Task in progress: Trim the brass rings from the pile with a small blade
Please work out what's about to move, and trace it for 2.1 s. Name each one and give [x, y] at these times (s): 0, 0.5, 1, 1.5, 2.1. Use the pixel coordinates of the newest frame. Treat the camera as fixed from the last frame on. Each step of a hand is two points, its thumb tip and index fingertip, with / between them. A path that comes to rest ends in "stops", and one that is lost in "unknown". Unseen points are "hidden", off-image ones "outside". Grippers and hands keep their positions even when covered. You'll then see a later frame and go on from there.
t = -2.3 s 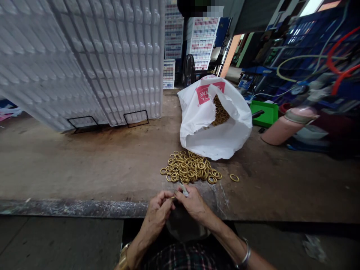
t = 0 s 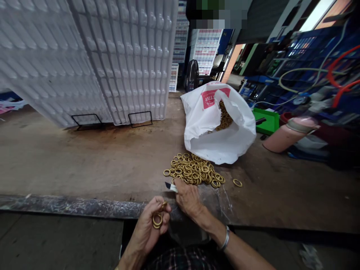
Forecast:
small blade with white handle: [171, 187] [191, 186] [189, 190] [185, 194] [177, 200]
small bunch of brass rings: [157, 220] [161, 212] [166, 214] hidden hidden
brass ring: [183, 186] [179, 189] [175, 195] [174, 198] [171, 200]
left hand: [163, 201]/[163, 203] [166, 195]/[166, 199] [173, 192]/[172, 197] [176, 195]/[175, 202] [175, 196]/[173, 204]
right hand: [181, 190]/[174, 187] [182, 188]/[182, 193] [178, 192]/[180, 197] [178, 191]/[179, 198] [182, 206]/[176, 205]

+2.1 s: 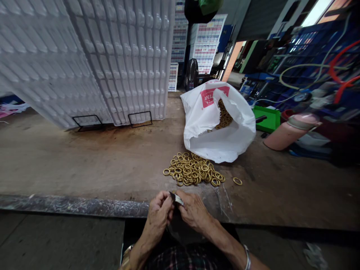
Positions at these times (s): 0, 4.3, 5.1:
small blade with white handle: [177, 199] [238, 178] [240, 178]
brass ring: [237, 181] hidden [244, 186]
left hand: [174, 194]/[173, 202] [203, 244]/[202, 247] [206, 248]/[206, 252]
right hand: [182, 205]/[176, 204] [241, 183]/[242, 181] [242, 182]/[242, 181]

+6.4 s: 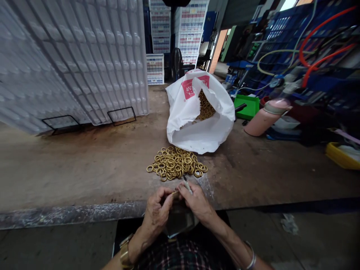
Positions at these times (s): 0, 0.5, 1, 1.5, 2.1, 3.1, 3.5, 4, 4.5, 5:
small blade with white handle: [187, 186] [185, 189] [177, 199] [177, 189] [161, 180] [176, 188] [174, 187] [167, 194] [162, 181] [158, 179]
small bunch of brass rings: hidden hidden hidden hidden hidden hidden hidden hidden [144, 215] [141, 206]
brass ring: [175, 194] [176, 196] [170, 199] [171, 207] [148, 214] hidden hidden hidden hidden hidden
brass ring: [164, 178] [164, 178] [164, 178] [164, 178] [162, 174] [165, 193] [164, 194] [158, 195] [149, 196] hidden
left hand: [173, 195]/[175, 196] [177, 195]/[176, 201] [173, 194]/[173, 200] [170, 207]/[174, 215] [150, 197]/[151, 205] [165, 195]/[165, 198] [164, 193]/[165, 201] [160, 190]/[161, 199] [149, 194]/[155, 202] [144, 190]/[146, 195]
right hand: [178, 187]/[179, 195] [179, 189]/[178, 195] [182, 205]/[176, 203] [182, 194]/[176, 190] [167, 184]/[165, 175] [168, 187]/[172, 194] [168, 185]/[170, 193] [171, 199]/[166, 197] [166, 185]/[162, 181] [165, 183]/[158, 176]

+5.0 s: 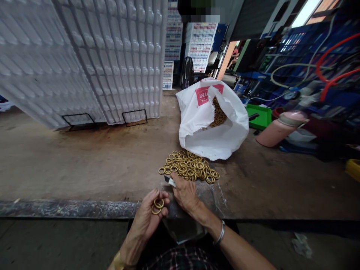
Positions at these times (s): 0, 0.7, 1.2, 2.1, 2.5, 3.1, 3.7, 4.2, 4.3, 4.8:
small blade with white handle: [170, 181] [182, 187] [184, 186] [161, 173] [157, 172] [180, 190] [183, 187] [177, 193] [174, 195] [177, 182]
small bunch of brass rings: [157, 206] [161, 197] [160, 203] [158, 214] [150, 210] [157, 200] hidden hidden hidden [160, 208]
brass ring: hidden [173, 190] [173, 191] [162, 202] hidden hidden hidden hidden hidden hidden
brass ring: [162, 170] [162, 170] [162, 170] hidden hidden [169, 192] [173, 191] [171, 192] [169, 194] [165, 192]
left hand: [161, 190]/[162, 195] [173, 190]/[173, 194] [172, 190]/[172, 199] [162, 196]/[167, 204] [154, 193]/[155, 198] [170, 192]/[170, 197] [173, 190]/[174, 200] [170, 189]/[171, 198] [169, 189]/[170, 198] [164, 190]/[167, 199]
right hand: [177, 186]/[170, 178] [175, 186]/[177, 195] [178, 185]/[178, 192] [167, 178]/[163, 172] [163, 174]/[162, 171] [172, 189]/[174, 196] [176, 186]/[177, 193] [178, 195]/[174, 198] [178, 200]/[172, 199] [183, 187]/[177, 183]

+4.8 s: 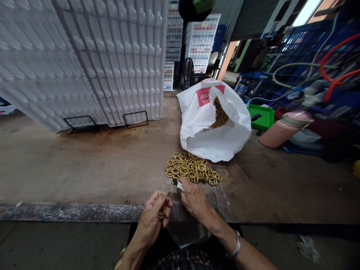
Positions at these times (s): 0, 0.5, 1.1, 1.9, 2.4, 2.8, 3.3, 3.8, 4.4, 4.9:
small blade with white handle: [178, 184] [172, 181] [180, 195] [182, 192] [183, 191] [175, 200] [180, 186] [174, 183] [185, 187] [188, 190]
small bunch of brass rings: [161, 212] [157, 209] [159, 203] hidden hidden hidden [159, 212] [161, 213] [161, 207] [166, 206]
brass ring: [174, 181] [173, 187] [172, 195] [171, 199] [173, 198] [170, 200] [173, 199] hidden hidden hidden
brass ring: hidden hidden [177, 180] [177, 180] [177, 180] [177, 180] [177, 180] [176, 184] [175, 189] [178, 197]
left hand: [165, 194]/[168, 203] [162, 195]/[164, 193] [172, 195]/[172, 199] [172, 198]/[172, 205] [173, 196]/[173, 206] [172, 196]/[171, 203] [172, 200]/[171, 210] [166, 195]/[168, 200] [164, 191]/[165, 196] [175, 191]/[174, 199]
right hand: [184, 190]/[178, 185] [179, 186]/[175, 179] [175, 196]/[173, 195] [175, 193]/[177, 202] [176, 192]/[176, 200] [181, 205]/[175, 203] [186, 193]/[181, 190] [183, 185]/[177, 183] [177, 186]/[177, 192] [181, 191]/[180, 195]

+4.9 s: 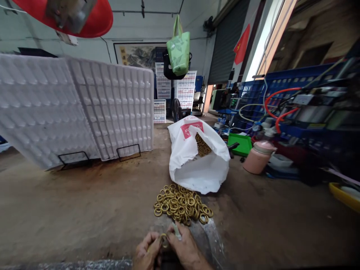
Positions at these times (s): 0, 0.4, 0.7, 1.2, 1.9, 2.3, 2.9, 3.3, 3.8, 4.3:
small blade with white handle: [177, 230] [181, 228] [183, 227] [180, 230] [177, 233] [178, 235] [165, 229] [152, 212] [158, 217] [171, 227]
small bunch of brass rings: [151, 253] [155, 252] [159, 251] [157, 253] hidden hidden outside [142, 269] [140, 262] [146, 251]
brass ring: [164, 240] [170, 235] [173, 240] [171, 245] [166, 242] [167, 241] [164, 245] hidden hidden hidden
left hand: [162, 233]/[162, 244] [167, 234]/[167, 239] [171, 239]/[172, 232] [170, 243]/[173, 245] [165, 238]/[167, 252] [164, 239]/[164, 251] [161, 246]/[162, 260] [149, 242]/[151, 244] [143, 239]/[147, 241] [159, 238]/[161, 230]
right hand: [168, 232]/[168, 237] [173, 230]/[170, 231] [173, 235]/[174, 235] [172, 236]/[171, 236] [169, 233]/[171, 244] [174, 235]/[172, 242] [172, 236]/[167, 232] [160, 216]/[156, 211] [163, 221]/[159, 217] [163, 237]/[164, 240]

